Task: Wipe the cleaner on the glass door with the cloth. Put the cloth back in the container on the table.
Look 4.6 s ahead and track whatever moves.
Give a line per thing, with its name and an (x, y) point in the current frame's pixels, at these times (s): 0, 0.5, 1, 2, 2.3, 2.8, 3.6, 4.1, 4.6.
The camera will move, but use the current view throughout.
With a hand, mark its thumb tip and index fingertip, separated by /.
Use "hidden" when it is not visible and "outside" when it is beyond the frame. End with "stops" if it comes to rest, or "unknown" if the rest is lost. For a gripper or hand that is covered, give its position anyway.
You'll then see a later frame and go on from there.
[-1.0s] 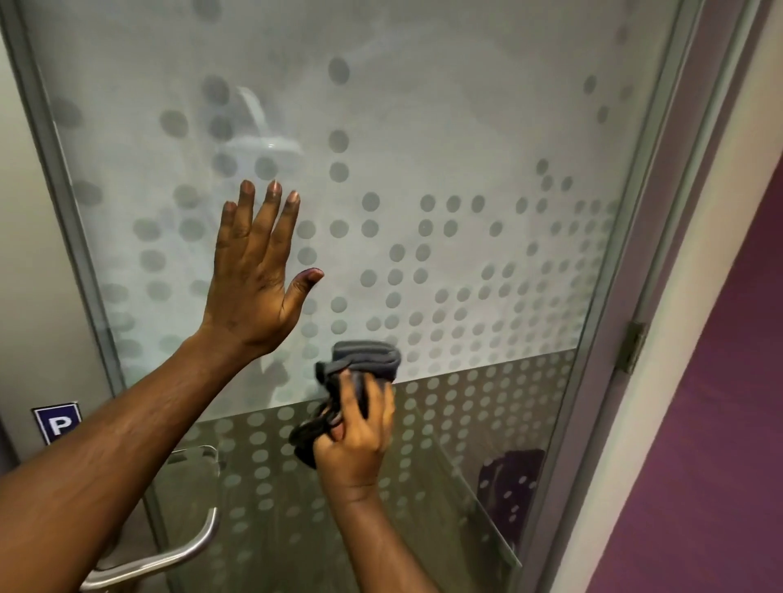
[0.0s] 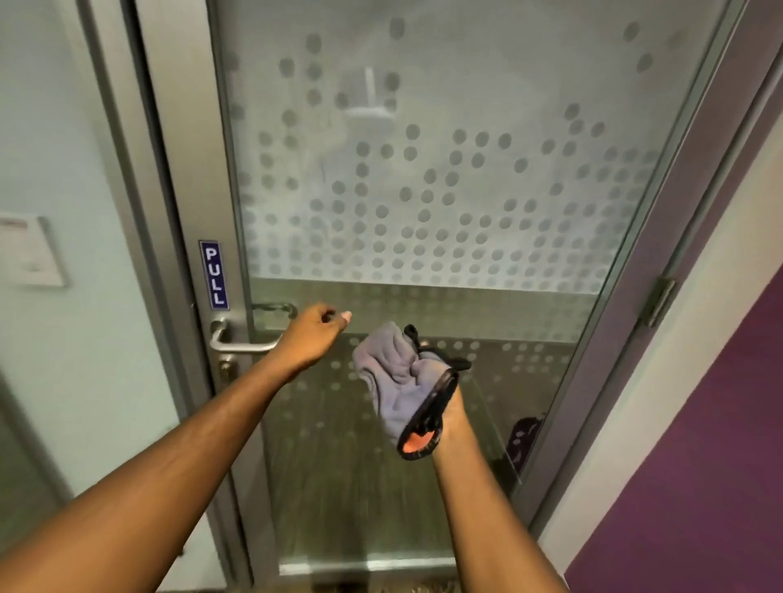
gray-purple cloth with black trim: (382, 383) (379, 466) outside hidden hidden hidden hidden hidden hidden
left hand: (349, 320)/(345, 328) (295, 442)/(314, 445) outside unknown

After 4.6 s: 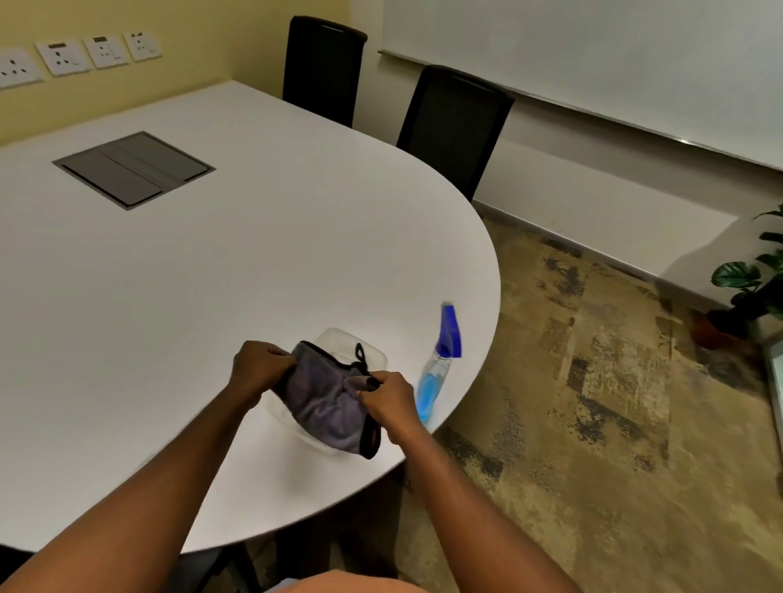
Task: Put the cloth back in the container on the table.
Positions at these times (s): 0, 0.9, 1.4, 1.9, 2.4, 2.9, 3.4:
spray bottle with blue trigger head: (437, 369) (437, 369) (437, 369) (439, 371) (439, 335) (362, 321) (358, 347)
left hand: (292, 363)/(294, 362) (297, 372)/(291, 380) (301, 365)/(297, 364) (302, 355)/(296, 360) (300, 353)/(293, 353) (293, 353)/(288, 353) (292, 362)/(287, 358)
right hand: (354, 389)/(357, 378) (334, 384)/(344, 388) (355, 376)/(370, 379) (413, 363)/(455, 365) (411, 331)/(434, 324) (342, 324)/(358, 305) (337, 350)/(356, 334)

